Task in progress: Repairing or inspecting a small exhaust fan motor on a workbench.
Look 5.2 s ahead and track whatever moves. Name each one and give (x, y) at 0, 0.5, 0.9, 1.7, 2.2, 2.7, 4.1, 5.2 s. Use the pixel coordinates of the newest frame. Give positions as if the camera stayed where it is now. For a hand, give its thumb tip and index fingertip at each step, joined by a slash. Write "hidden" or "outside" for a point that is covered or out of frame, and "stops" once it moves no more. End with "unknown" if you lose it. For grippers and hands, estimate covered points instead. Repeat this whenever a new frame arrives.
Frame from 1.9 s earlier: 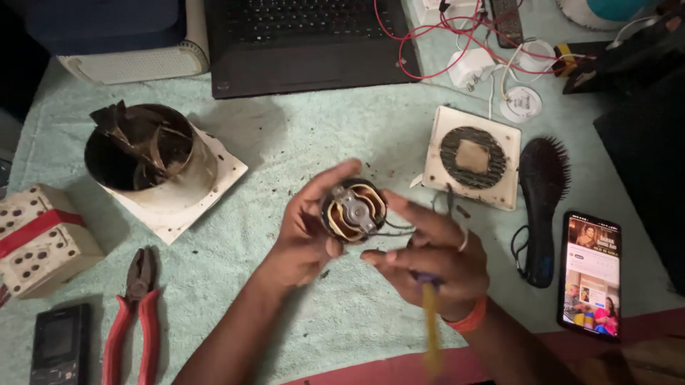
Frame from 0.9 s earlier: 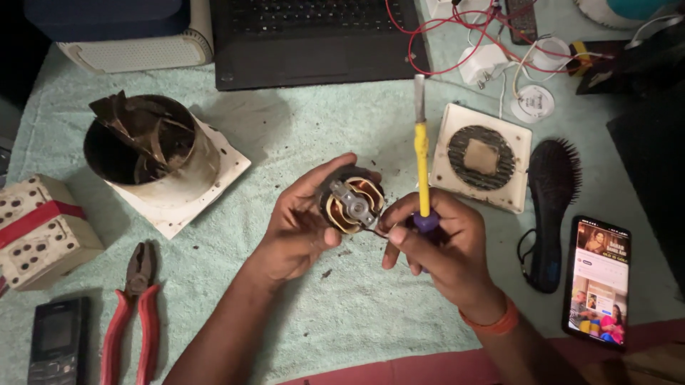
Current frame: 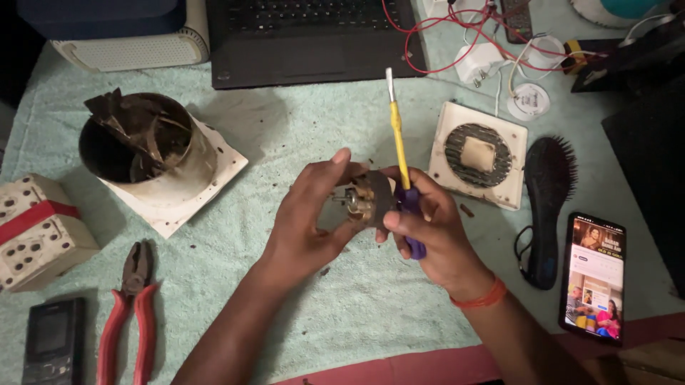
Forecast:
small fan motor with black wires: (369, 200) (383, 192) (361, 188) (332, 172) (346, 182) (345, 182) (361, 232) (349, 204)
yellow screwdriver with purple handle: (402, 166) (441, 164) (407, 192) (399, 217) (387, 155) (351, 165) (406, 199) (390, 158)
left hand: (368, 222)/(347, 151) (370, 250)/(361, 155) (361, 220)/(355, 157) (315, 196)/(326, 128) (336, 215)/(339, 146) (341, 211)/(338, 146) (334, 265)/(373, 197) (333, 214)/(353, 173)
right hand: (389, 217)/(381, 177) (384, 226)/(405, 177) (371, 223)/(379, 182) (420, 257)/(411, 215) (381, 217)/(386, 181) (350, 203)/(362, 157) (400, 240)/(403, 229) (382, 203)/(382, 196)

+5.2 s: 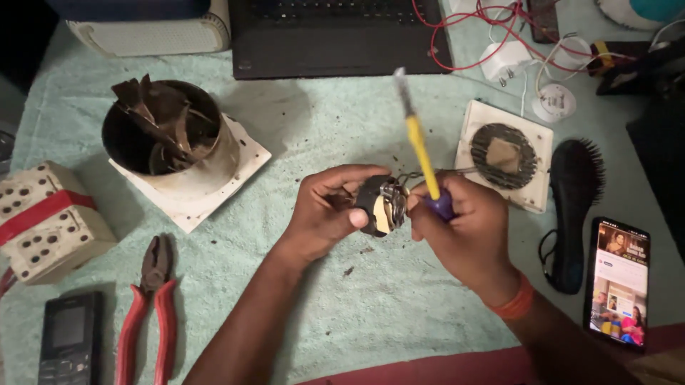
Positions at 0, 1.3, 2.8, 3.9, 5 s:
small fan motor with black wires: (381, 205) (396, 215) (386, 204) (390, 205) (383, 203)
yellow screwdriver with purple handle: (424, 160) (453, 156) (417, 167) (422, 167) (413, 170)
left hand: (368, 216)/(384, 174) (394, 252)/(404, 186) (397, 226)/(366, 138) (414, 244)/(377, 141) (404, 233)/(390, 167)
right hand: (414, 205)/(415, 199) (429, 200)/(419, 193) (416, 203)/(393, 184) (424, 197)/(396, 184) (458, 174)/(393, 182)

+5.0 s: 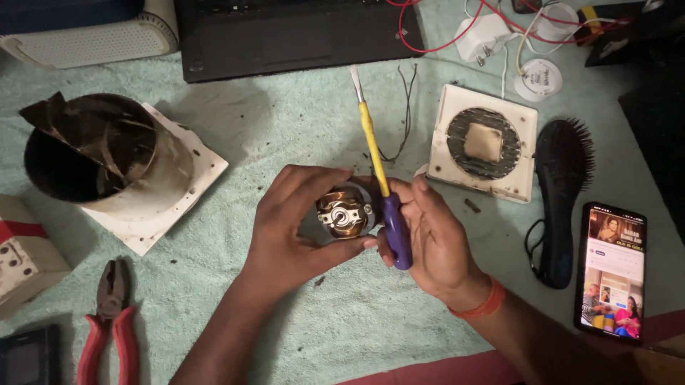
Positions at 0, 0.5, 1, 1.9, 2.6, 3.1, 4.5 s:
small fan motor with black wires: (345, 212) (344, 212) (353, 224) (352, 222) (354, 218) (355, 220) (368, 224)
yellow screwdriver with purple handle: (378, 171) (376, 172) (374, 175) (374, 175) (373, 176) (373, 177) (391, 162)
left hand: (369, 244)/(346, 174) (370, 247)/(348, 174) (372, 247)/(357, 183) stops
right hand: (426, 175)/(358, 184) (427, 177)/(359, 186) (387, 212)/(357, 189) (382, 211)/(357, 191) (382, 207)/(360, 194) (380, 208)/(356, 193) (401, 206)/(362, 178)

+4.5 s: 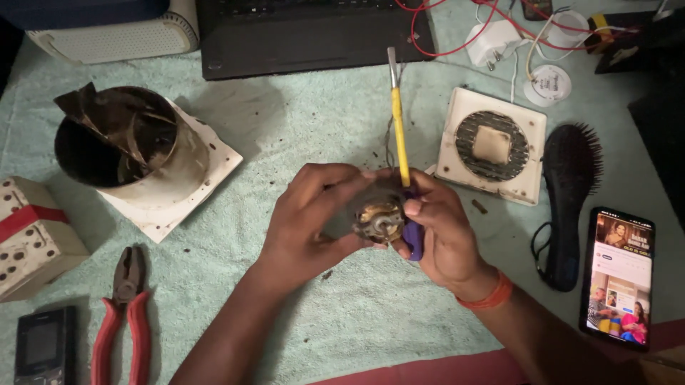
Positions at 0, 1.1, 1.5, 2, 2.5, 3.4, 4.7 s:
small fan motor with black wires: (379, 215) (346, 186) (369, 189) (368, 191) (366, 187) (366, 187) (377, 205)
yellow screwdriver with purple handle: (402, 158) (393, 157) (395, 142) (383, 160) (401, 157) (411, 161) (421, 154)
left hand: (375, 241)/(369, 176) (364, 209)/(346, 152) (362, 217)/(364, 144) (207, 156)/(332, 132) (187, 168)/(292, 110) (220, 184)/(351, 134) (352, 197)/(338, 162)
right hand: (411, 200)/(374, 175) (374, 213)/(378, 177) (372, 199)/(386, 173) (385, 195)/(387, 183) (405, 177)/(419, 178) (373, 210)/(407, 201) (398, 218)/(419, 188)

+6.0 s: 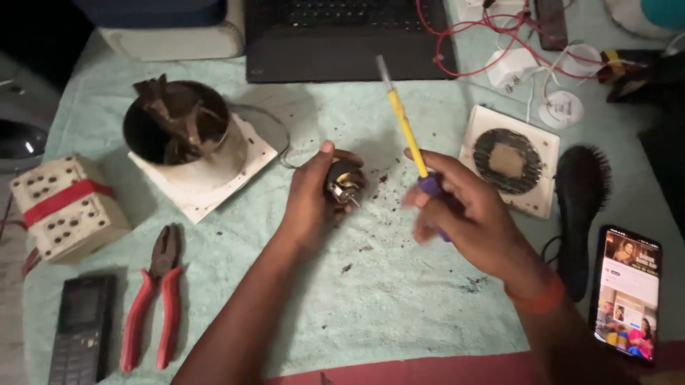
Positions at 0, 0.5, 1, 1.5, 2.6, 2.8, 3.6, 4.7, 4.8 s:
small fan motor with black wires: (342, 183) (336, 175) (339, 179) (323, 182) (303, 165) stops
yellow screwdriver with purple handle: (414, 150) (408, 238) (408, 228) (402, 220) (381, 197) (387, 179) (363, 216) (370, 214) (370, 215)
left hand: (326, 145)/(359, 164) (308, 139)/(356, 157) (316, 142)/(355, 157) (290, 146)/(345, 169) (266, 131)/(313, 141) (260, 127)/(314, 145) (250, 129)/(314, 151) stops
right hand: (420, 199)/(414, 159) (430, 283)/(424, 249) (431, 277)/(425, 243) (439, 263)/(420, 225) (398, 218)/(366, 183) (407, 224)/(388, 172) (391, 245)/(380, 223) (398, 242)/(388, 223) (398, 241)/(387, 223)

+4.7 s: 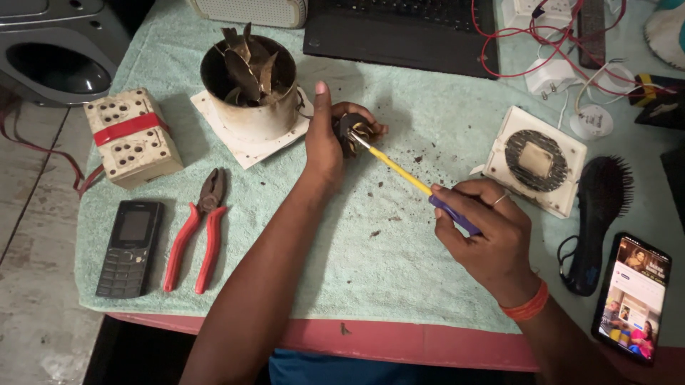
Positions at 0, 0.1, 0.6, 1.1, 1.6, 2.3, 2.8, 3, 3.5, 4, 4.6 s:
small fan motor with black wires: (354, 132) (354, 132) (354, 133) (361, 136) (366, 140) (366, 143) (371, 135) (384, 146) (382, 160) (389, 153) (386, 151)
yellow screwdriver with purple handle: (414, 182) (414, 183) (402, 188) (411, 195) (412, 185) (442, 162) (451, 164) (439, 164) stops
left hand: (314, 86)/(370, 121) (314, 88)/(369, 123) (317, 91)/(366, 119) (337, 97)/(371, 129) (348, 100)/(377, 135) (350, 101)/(377, 140) (350, 95)/(383, 129) (371, 105)/(395, 136) (376, 112)/(397, 145) (376, 114)/(399, 144) (363, 108)/(389, 142)
right hand: (439, 209)/(435, 188) (439, 208)/(435, 188) (418, 224)/(406, 188) (420, 219)/(408, 191) (428, 215)/(416, 187) (481, 170)/(432, 156) (457, 179)/(459, 157) (441, 182)/(447, 152) (376, 191)/(389, 145) (386, 198)/(394, 144) (393, 204)/(392, 153)

